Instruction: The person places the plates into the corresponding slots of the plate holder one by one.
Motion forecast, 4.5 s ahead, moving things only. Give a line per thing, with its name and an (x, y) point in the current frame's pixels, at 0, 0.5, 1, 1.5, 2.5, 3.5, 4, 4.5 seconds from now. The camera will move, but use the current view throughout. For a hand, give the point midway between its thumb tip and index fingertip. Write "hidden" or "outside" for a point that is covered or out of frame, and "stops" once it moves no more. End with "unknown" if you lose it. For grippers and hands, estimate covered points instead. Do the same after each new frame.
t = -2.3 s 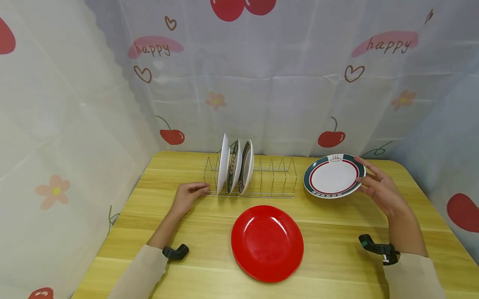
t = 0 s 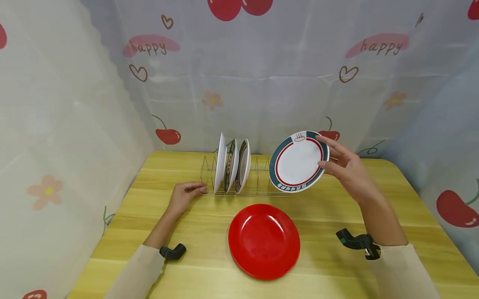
white plate with teal rim and red ring: (299, 162) (277, 160) (262, 164) (256, 167) stops
right hand: (320, 150) (293, 146) (268, 151) (257, 155) (275, 166) (283, 213) (282, 228) (282, 220)

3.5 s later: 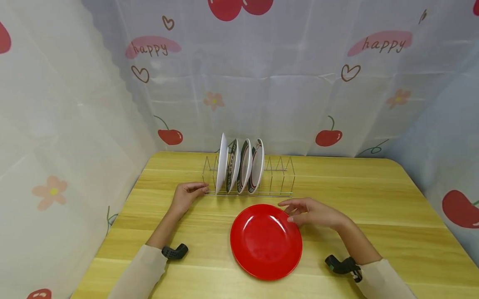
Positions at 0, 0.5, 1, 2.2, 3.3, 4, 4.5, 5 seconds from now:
red plate: (266, 242) (265, 245) (266, 243) (287, 216) (307, 188) (297, 164) (284, 158) (276, 157)
right hand: (285, 213) (284, 228) (284, 220) (305, 191) (336, 166) (320, 144) (298, 138) (285, 139)

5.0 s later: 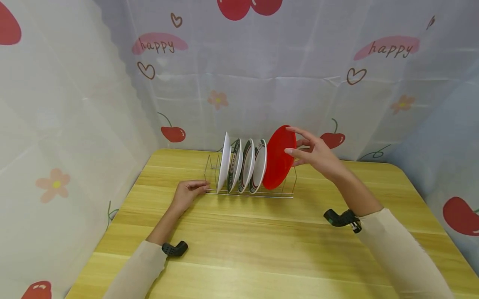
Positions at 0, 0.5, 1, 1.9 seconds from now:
red plate: (280, 158) (276, 159) (272, 164) (271, 167)
right hand: (289, 140) (284, 142) (278, 147) (275, 149)

